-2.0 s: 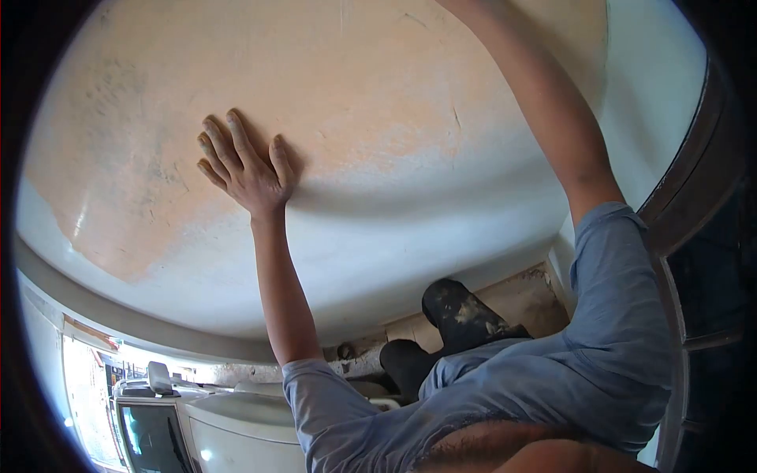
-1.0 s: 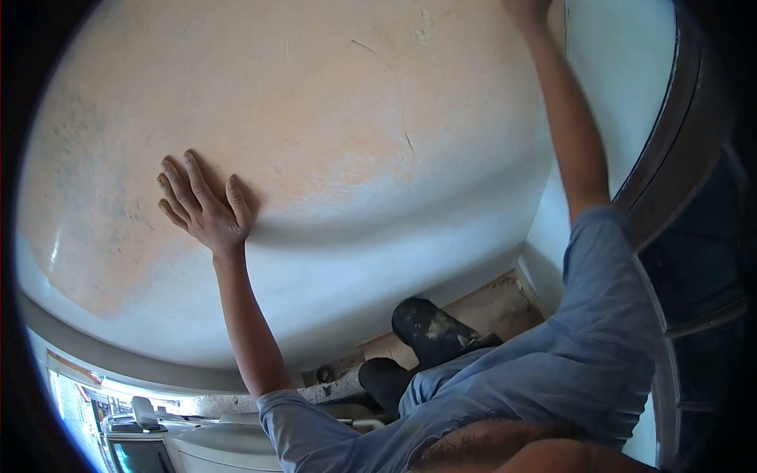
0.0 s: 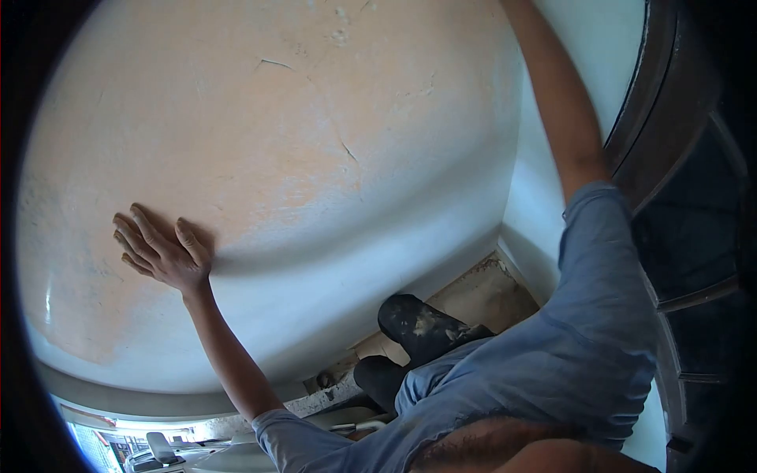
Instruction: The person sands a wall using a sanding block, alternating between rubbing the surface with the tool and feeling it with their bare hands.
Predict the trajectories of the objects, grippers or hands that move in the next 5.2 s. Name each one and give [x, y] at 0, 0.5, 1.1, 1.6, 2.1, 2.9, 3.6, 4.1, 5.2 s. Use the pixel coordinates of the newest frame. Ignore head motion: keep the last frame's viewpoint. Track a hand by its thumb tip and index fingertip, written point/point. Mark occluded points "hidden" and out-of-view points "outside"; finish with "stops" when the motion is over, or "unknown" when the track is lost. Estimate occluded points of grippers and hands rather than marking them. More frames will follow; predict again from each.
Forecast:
yellowish sanding block: hidden hidden [247, 84] hidden hidden hidden [136, 17] outside [492, 7]

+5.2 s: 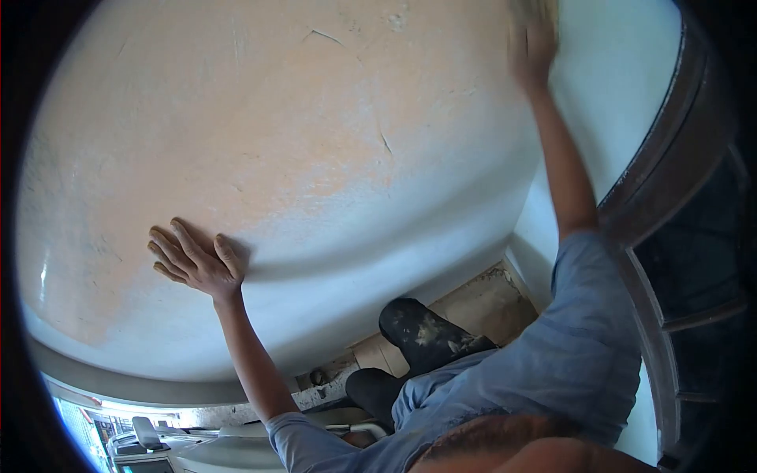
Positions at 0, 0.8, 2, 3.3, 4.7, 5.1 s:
yellowish sanding block: [535, 14] [536, 42] hidden hidden [459, 333] [457, 298]
right hand: [516, 24]/[511, 3] [521, 61]/[520, 43] unknown

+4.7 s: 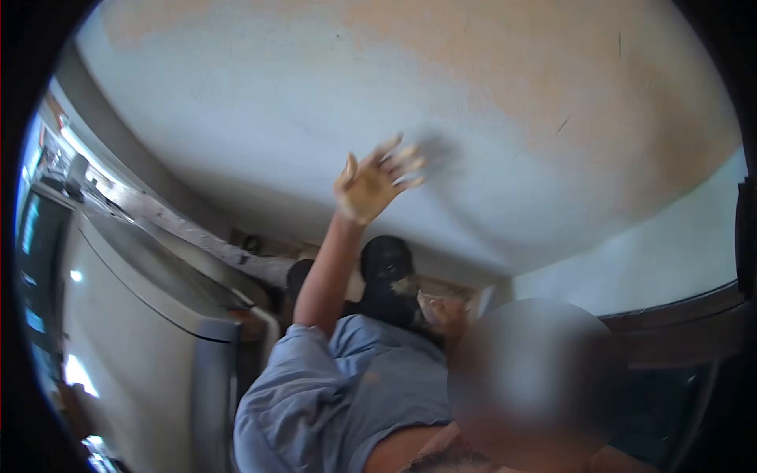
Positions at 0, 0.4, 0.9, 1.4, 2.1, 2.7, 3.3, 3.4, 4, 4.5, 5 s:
yellowish sanding block: [435, 307] [472, 279] [533, 227] hidden outside outside hidden hidden hidden hidden hidden
left hand: [345, 154]/[396, 137] [349, 265]/[358, 266] [352, 265]/[348, 263] [243, 75]/[224, 52] outside outside outside outside [194, 84]/[199, 62] [227, 271]/[228, 269] [229, 273]/[233, 275]
right hand: [436, 304]/[435, 303] [575, 228]/[583, 209] [528, 222]/[537, 205] unknown

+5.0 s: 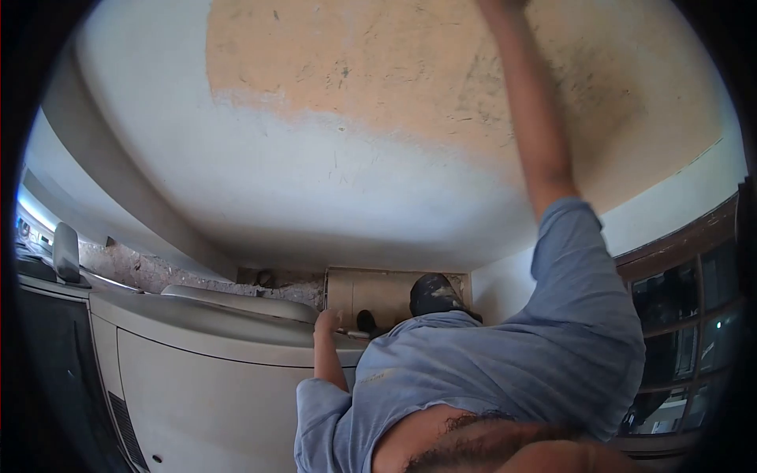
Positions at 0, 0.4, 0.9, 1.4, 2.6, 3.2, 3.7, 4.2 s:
yellowish sanding block: outside outside outside [242, 22] hidden [625, 79] [656, 101] [658, 123]
left hand: [341, 312]/[336, 313] [343, 311]/[338, 311] [346, 309]/[339, 306] [346, 310]/[340, 308] [351, 305]/[349, 294] [449, 123]/[456, 88] [461, 128]/[462, 102] [458, 128]/[454, 102]
right hand: outside outside outside [222, 36]/[211, 17] unknown

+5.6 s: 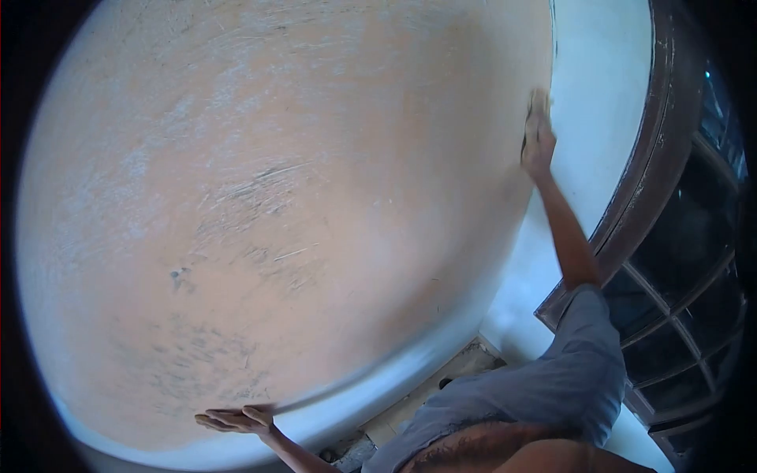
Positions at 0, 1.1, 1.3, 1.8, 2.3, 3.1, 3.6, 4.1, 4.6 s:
yellowish sanding block: [537, 112] [386, 310] [336, 262] [346, 431] [222, 421] [95, 395] [112, 425] [125, 438] [155, 451]
left hand: [243, 409]/[206, 411] [310, 393]/[284, 387] [317, 399]/[285, 392] [356, 435]/[346, 415] [225, 423]/[211, 412] [124, 400]/[108, 393] [113, 418]/[101, 410] [126, 432]/[115, 427] [158, 447]/[149, 442]
right hand: [531, 95]/[532, 70] [368, 316]/[361, 298] [314, 256]/[305, 214] [347, 434]/[341, 433] [436, 318]/[446, 289] [385, 337]/[398, 303] [368, 336]/[388, 309] [363, 344]/[386, 314] [362, 345]/[381, 316]

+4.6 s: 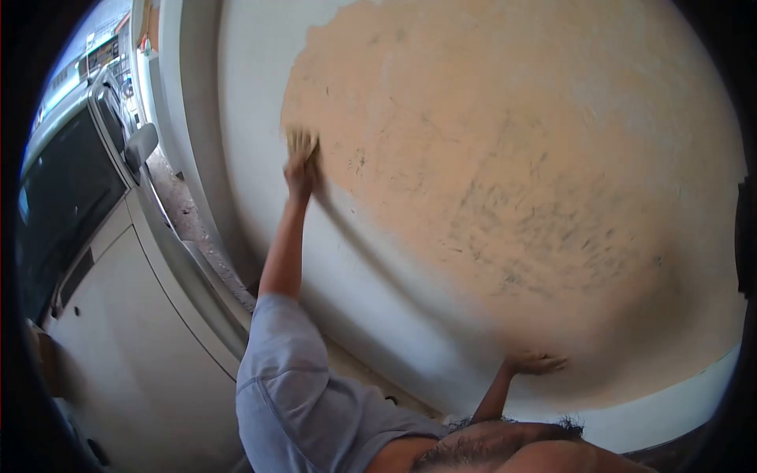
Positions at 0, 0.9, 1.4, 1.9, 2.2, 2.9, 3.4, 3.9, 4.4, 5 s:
yellowish sanding block: [302, 142] hidden hidden [504, 81] [430, 253] hidden hidden hidden [358, 78] [410, 211]

